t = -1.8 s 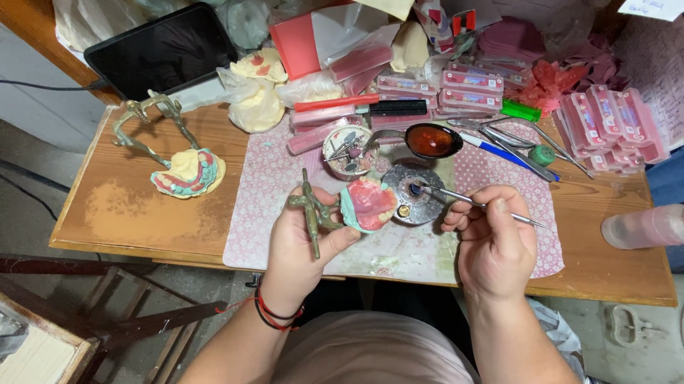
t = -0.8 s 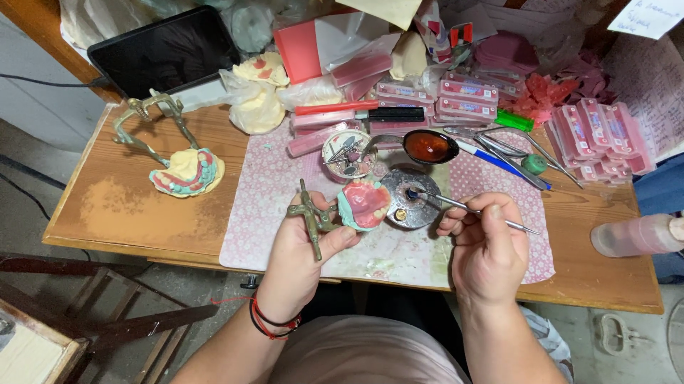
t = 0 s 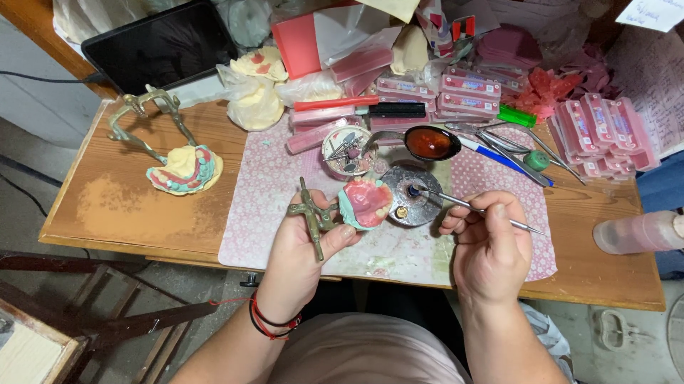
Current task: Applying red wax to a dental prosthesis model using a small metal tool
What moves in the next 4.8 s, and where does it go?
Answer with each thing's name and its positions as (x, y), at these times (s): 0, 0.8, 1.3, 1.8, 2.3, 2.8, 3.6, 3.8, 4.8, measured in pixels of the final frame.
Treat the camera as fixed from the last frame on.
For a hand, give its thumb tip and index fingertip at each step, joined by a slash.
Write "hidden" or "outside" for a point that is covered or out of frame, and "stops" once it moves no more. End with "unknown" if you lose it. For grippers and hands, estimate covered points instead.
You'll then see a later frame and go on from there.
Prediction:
slim metal wax tool: (480, 211) (439, 249) (439, 253) (429, 238) (433, 243) (432, 244) (438, 249) (440, 247) (439, 239)
right hand: (500, 207)/(478, 206) (453, 257)/(433, 246) (455, 265)/(436, 253) (450, 238)/(430, 234) (452, 246)/(434, 241) (451, 247)/(432, 243) (459, 254)/(439, 250) (460, 251)/(441, 247) (458, 243)/(438, 236)

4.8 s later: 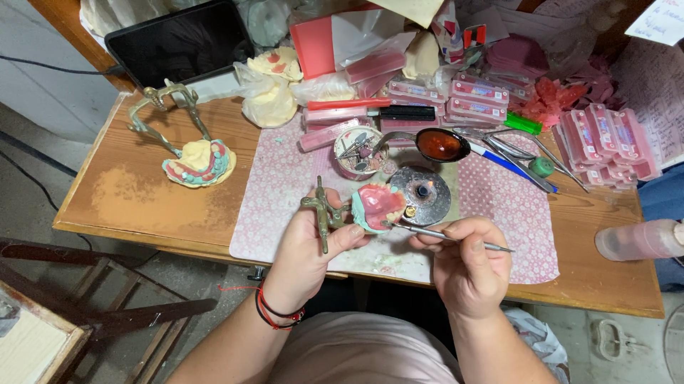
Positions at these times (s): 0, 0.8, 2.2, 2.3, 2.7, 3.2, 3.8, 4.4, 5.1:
slim metal wax tool: (450, 237) (441, 246) (448, 239) (451, 236) (443, 229) (440, 233) (448, 229) (443, 232) (450, 260)
right hand: (469, 241)/(449, 234) (458, 256)/(440, 243) (467, 239)/(448, 236) (481, 234)/(455, 232) (474, 225)/(452, 225) (468, 226)/(448, 227) (479, 222)/(459, 223) (470, 224)/(449, 226) (463, 271)/(443, 257)

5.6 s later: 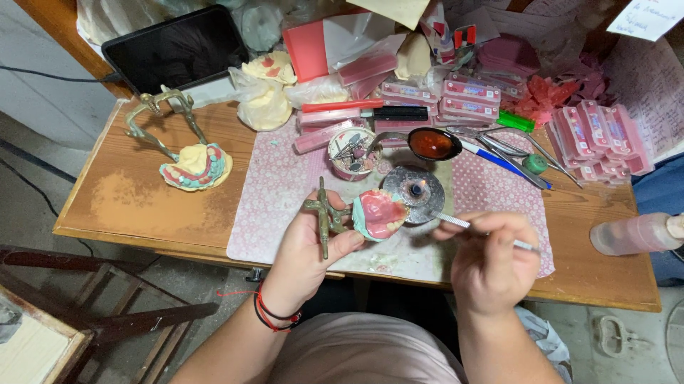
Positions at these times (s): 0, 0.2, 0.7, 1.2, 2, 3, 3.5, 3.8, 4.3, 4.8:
slim metal wax tool: (478, 229) (472, 198) (473, 203) (473, 206) (439, 248) (444, 243) (436, 239) (448, 234) (446, 231) (431, 230)
left hand: (362, 236)/(342, 212) (358, 231)/(342, 207) (353, 227)/(343, 203) stops
right hand: (501, 230)/(479, 225) (494, 196)/(476, 195) (497, 200)/(477, 197) (502, 204)/(479, 202) (457, 258)/(437, 247) (466, 246)/(443, 242) (453, 244)/(434, 237) (476, 235)/(454, 232) (477, 229)/(459, 227) (453, 229)/(429, 228)

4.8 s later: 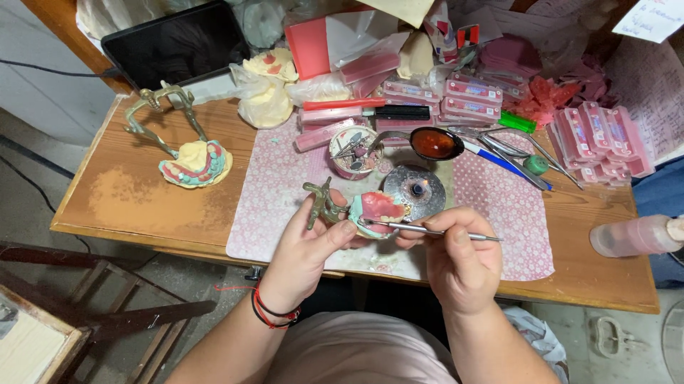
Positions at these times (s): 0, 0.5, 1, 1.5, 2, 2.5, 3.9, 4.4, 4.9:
pink wax denture model on brass articulator arm: (369, 213) (369, 213) (369, 213) (370, 213) (362, 211) (356, 222) stops
slim metal wax tool: (433, 230) (452, 248) (446, 255) (450, 254) (475, 200) (486, 200) (446, 224) (454, 225) (469, 220)
left hand: (356, 225)/(348, 203) (352, 227)/(345, 204) (353, 226)/(345, 204) (355, 230)/(345, 205) (338, 216)/(336, 173) (319, 217)/(341, 201) (337, 198)/(359, 191) stops
right hand: (456, 230)/(431, 228) (472, 252)/(451, 246) (463, 268)/(441, 255) (455, 264)/(435, 245) (502, 196)/(477, 197) (524, 198)/(492, 196) (470, 226)/(445, 223) (478, 227)/(452, 227) (496, 221)/(468, 222)

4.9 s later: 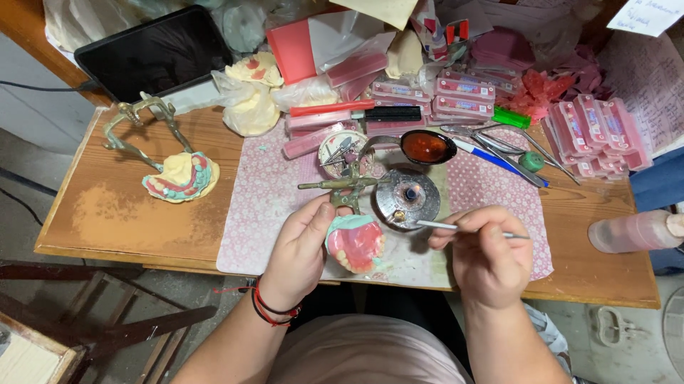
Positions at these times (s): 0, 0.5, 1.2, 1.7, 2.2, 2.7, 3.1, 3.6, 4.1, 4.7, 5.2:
slim metal wax tool: (464, 228) (475, 211) (474, 209) (491, 178) (470, 210) (437, 234) (443, 232) (450, 230) (488, 182) (450, 231) (429, 244)
left hand: (326, 208)/(350, 205) (326, 207)/(358, 221) (319, 205)/(347, 207) (322, 204)/(347, 199) (329, 209)/(351, 205) (333, 206)/(355, 195) (333, 207)/(354, 194) (332, 207)/(355, 198) stops
right hand: (491, 230)/(463, 230) (504, 205)/(480, 208) (498, 204)/(475, 206) (512, 173)/(489, 168) (497, 206)/(468, 204) (453, 234)/(432, 231) (462, 231)/(439, 229) (470, 230)/(449, 230) (511, 181)/(491, 175) (475, 237)/(446, 231) (442, 253)/(422, 245)

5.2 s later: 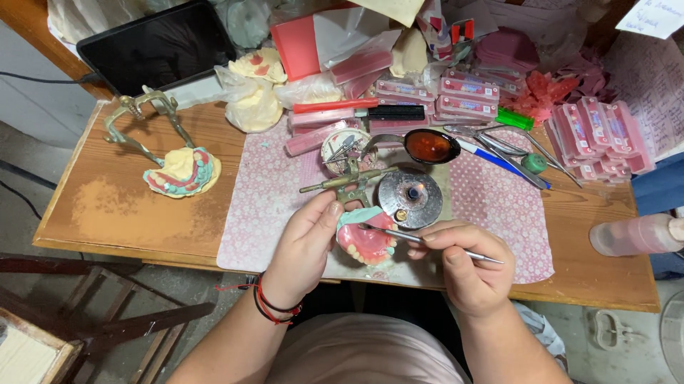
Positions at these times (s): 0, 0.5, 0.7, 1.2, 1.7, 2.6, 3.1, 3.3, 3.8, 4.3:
slim metal wax tool: (433, 243) (438, 246) (442, 247) (453, 246) (493, 187) (429, 248) (438, 252) (444, 250) (447, 250) (488, 187)
right hand: (446, 253)/(425, 245) (455, 254)/(435, 245) (460, 254)/(439, 246) (470, 251)/(451, 242) (510, 183)/(490, 177) (446, 260)/(428, 248) (455, 259)/(434, 252) (460, 258)/(440, 249) (466, 259)/(446, 250) (509, 189)/(489, 183)

